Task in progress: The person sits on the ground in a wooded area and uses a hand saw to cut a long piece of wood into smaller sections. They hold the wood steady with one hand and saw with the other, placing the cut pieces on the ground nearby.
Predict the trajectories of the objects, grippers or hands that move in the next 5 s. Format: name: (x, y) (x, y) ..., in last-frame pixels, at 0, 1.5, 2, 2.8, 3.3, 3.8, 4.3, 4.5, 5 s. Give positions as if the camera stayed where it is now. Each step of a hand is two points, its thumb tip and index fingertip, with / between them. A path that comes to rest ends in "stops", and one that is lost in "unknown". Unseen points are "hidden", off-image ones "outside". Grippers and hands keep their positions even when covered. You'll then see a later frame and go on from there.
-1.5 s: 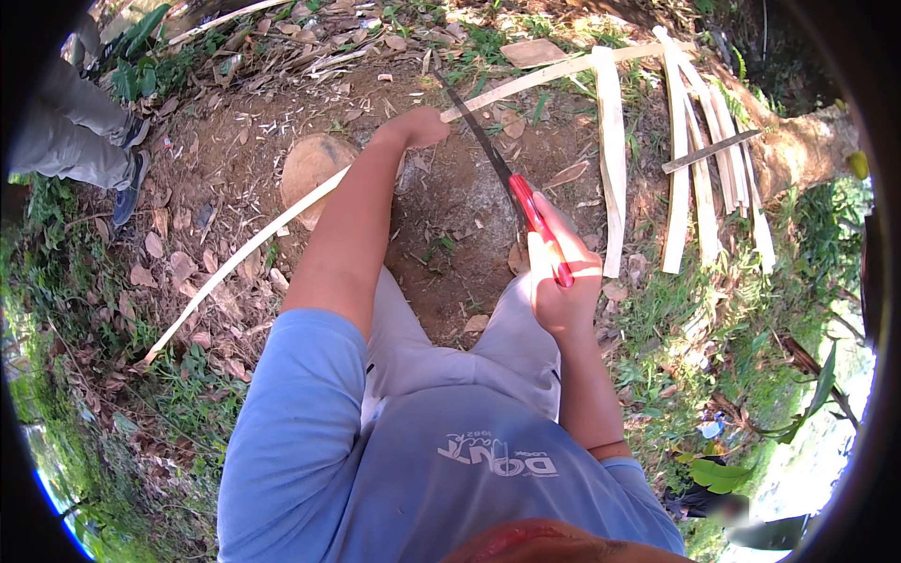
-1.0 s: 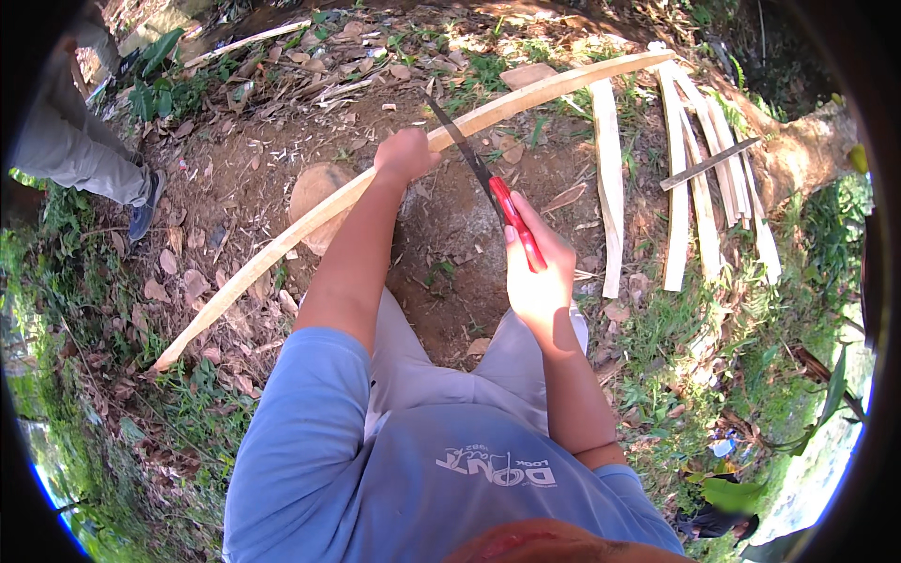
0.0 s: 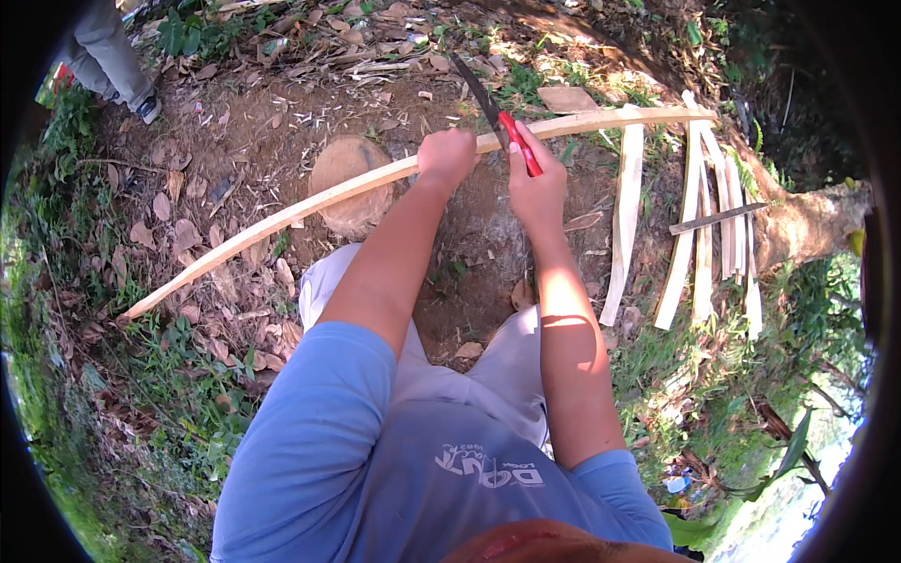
hand saw with red handle: (501, 121) (501, 109) (500, 116) (571, 342) (578, 254) (497, 125) (502, 160) (527, 255) (596, 343)
long pale wooden strip: (394, 170) (390, 174) (390, 173) (397, 170) (391, 190) (389, 192) (393, 190) (391, 187) (401, 189)
left hand: (474, 160)/(463, 152) (472, 161)/(461, 152) (475, 160)/(460, 151) (472, 159)/(458, 147) (469, 180)/(451, 159) (471, 182)/(461, 165) (465, 178)/(457, 169) (461, 172)/(453, 163) (463, 182)/(457, 171)
right hand: (515, 148)/(521, 127) (510, 131)/(517, 109) (510, 148)/(515, 125) (580, 414)/(597, 385) (588, 325)/(600, 294) (511, 156)/(516, 135) (517, 198)/(524, 173) (549, 321)/(559, 293) (606, 425)/(623, 395)

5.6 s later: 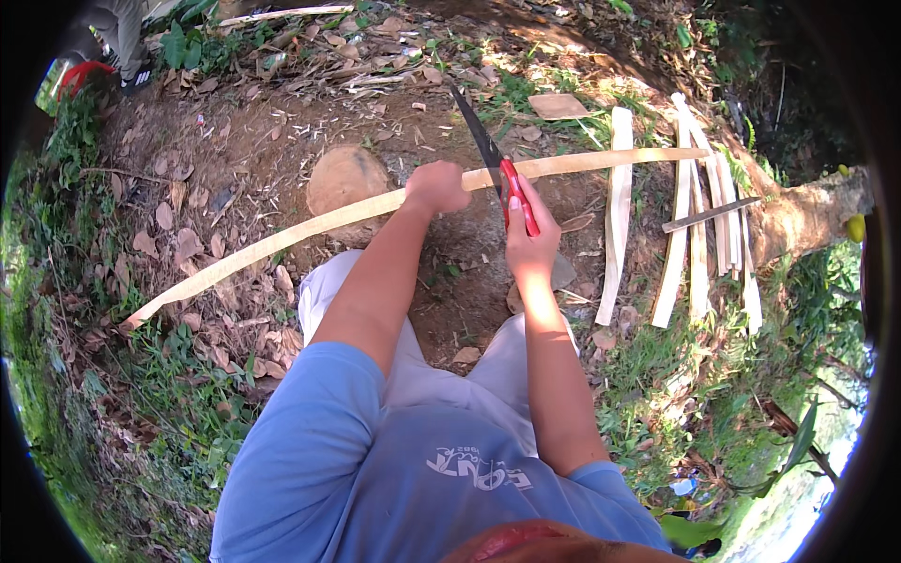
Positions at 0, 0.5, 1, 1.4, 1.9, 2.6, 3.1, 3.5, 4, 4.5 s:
hand saw with red handle: (498, 163) (498, 186) (514, 242) (487, 174) (514, 235) (522, 295) (489, 173) (534, 299) (483, 163) (523, 283)
right hand: (515, 201)/(521, 179) (518, 234)/(523, 207) (534, 299)/(542, 270) (511, 230)/(516, 205) (532, 286)/(540, 259) (538, 364)/(550, 335) (502, 213)/(509, 185) (555, 377)/(565, 346) (490, 196)/(498, 170) (542, 347)/(551, 313)

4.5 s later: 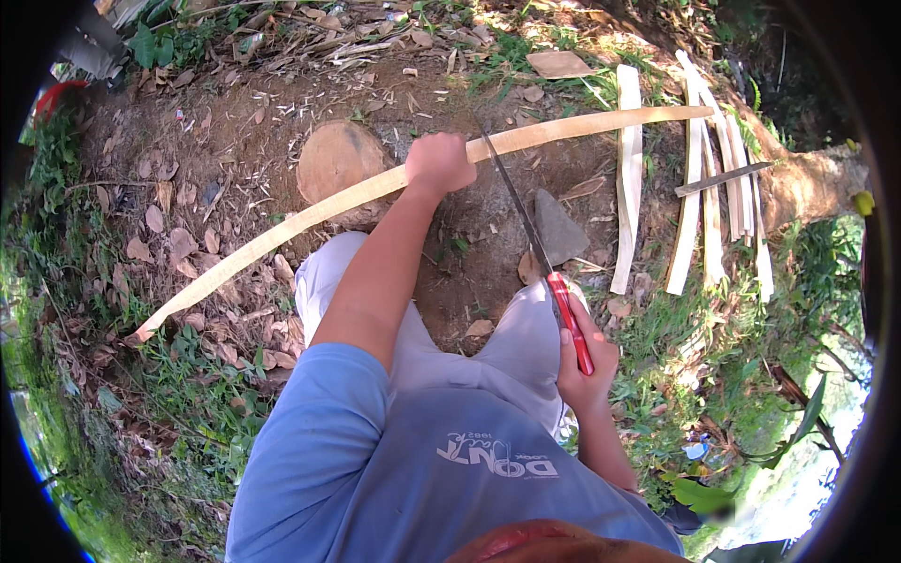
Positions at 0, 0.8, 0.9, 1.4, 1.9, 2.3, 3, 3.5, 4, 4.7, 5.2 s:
hand saw with red handle: (542, 262) (551, 286) (550, 286) (550, 285) (534, 234) (502, 155) (513, 179) (536, 240) (496, 141) (549, 286) (514, 185)
right hand: (563, 330)/(572, 295) (568, 360)/(580, 328) (566, 362)/(576, 328) (557, 353)/(569, 319) (538, 285)/(548, 251) (510, 192)/(519, 161) (533, 230)/(538, 200) (553, 307)/(560, 279) (516, 186)/(522, 155) (570, 347)/(578, 315) (523, 238)/(534, 208)

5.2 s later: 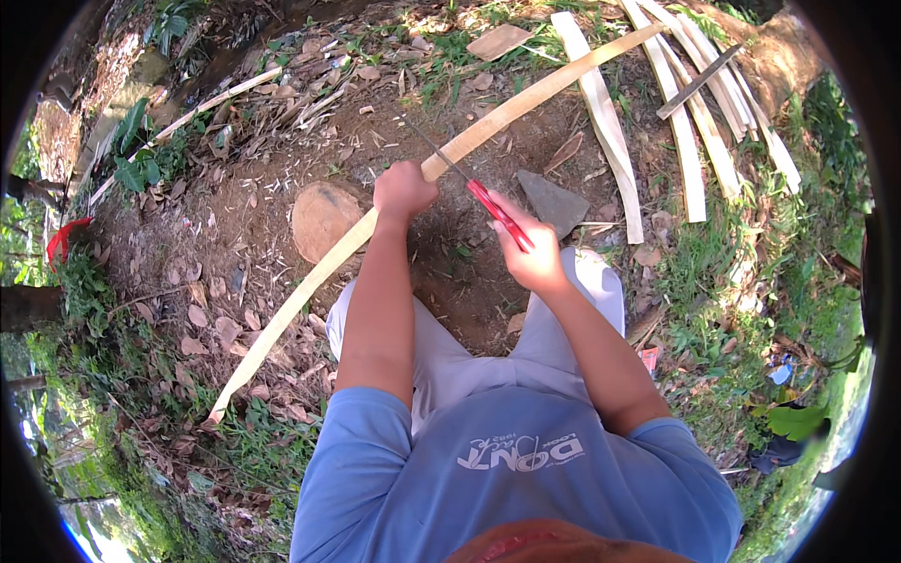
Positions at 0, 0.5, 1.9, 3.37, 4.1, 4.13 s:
hand saw with red handle: (470, 184) (483, 202) (526, 237) (618, 123) (434, 144) (433, 144)
right hand: (500, 229)/(498, 197) (513, 247)/(509, 213) (574, 296)/(572, 262) (673, 231)/(677, 161) (460, 171)/(457, 144) (458, 170)/(455, 144)

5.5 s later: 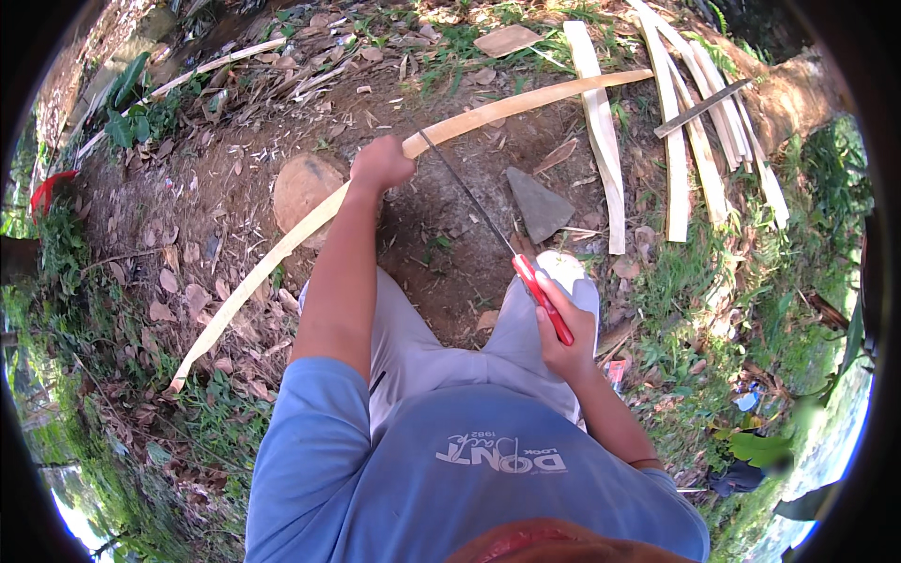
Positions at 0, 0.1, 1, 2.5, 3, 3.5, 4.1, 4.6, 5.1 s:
hand saw with red handle: (510, 251) (485, 216) (514, 261) (627, 251) (627, 242) (618, 233) (640, 236) stops
long pale wooden strip: (342, 196) (340, 197) (280, 244) (302, 234) stops
right hand: (539, 310)/(541, 275) (511, 267)/(513, 232) (531, 316)/(540, 283) (631, 287)/(638, 268) (634, 277)/(639, 260) (629, 265)/(633, 244) (653, 271)/(659, 251) (650, 275)/(654, 254) (654, 279)/(658, 261)

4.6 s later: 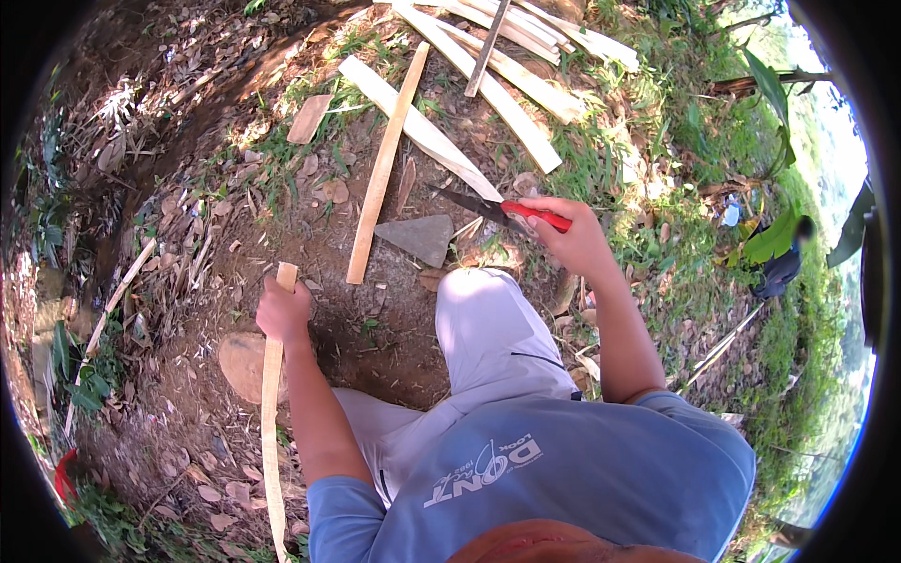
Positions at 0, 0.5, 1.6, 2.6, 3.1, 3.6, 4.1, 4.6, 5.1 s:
right hand: (535, 222)/(525, 202) (542, 221)/(535, 203) (544, 228)/(536, 211) (534, 233)/(528, 214) (534, 233)/(528, 214) (540, 231)/(535, 213) (536, 232)/(531, 216) (533, 236)/(527, 218) (528, 243)/(522, 224)

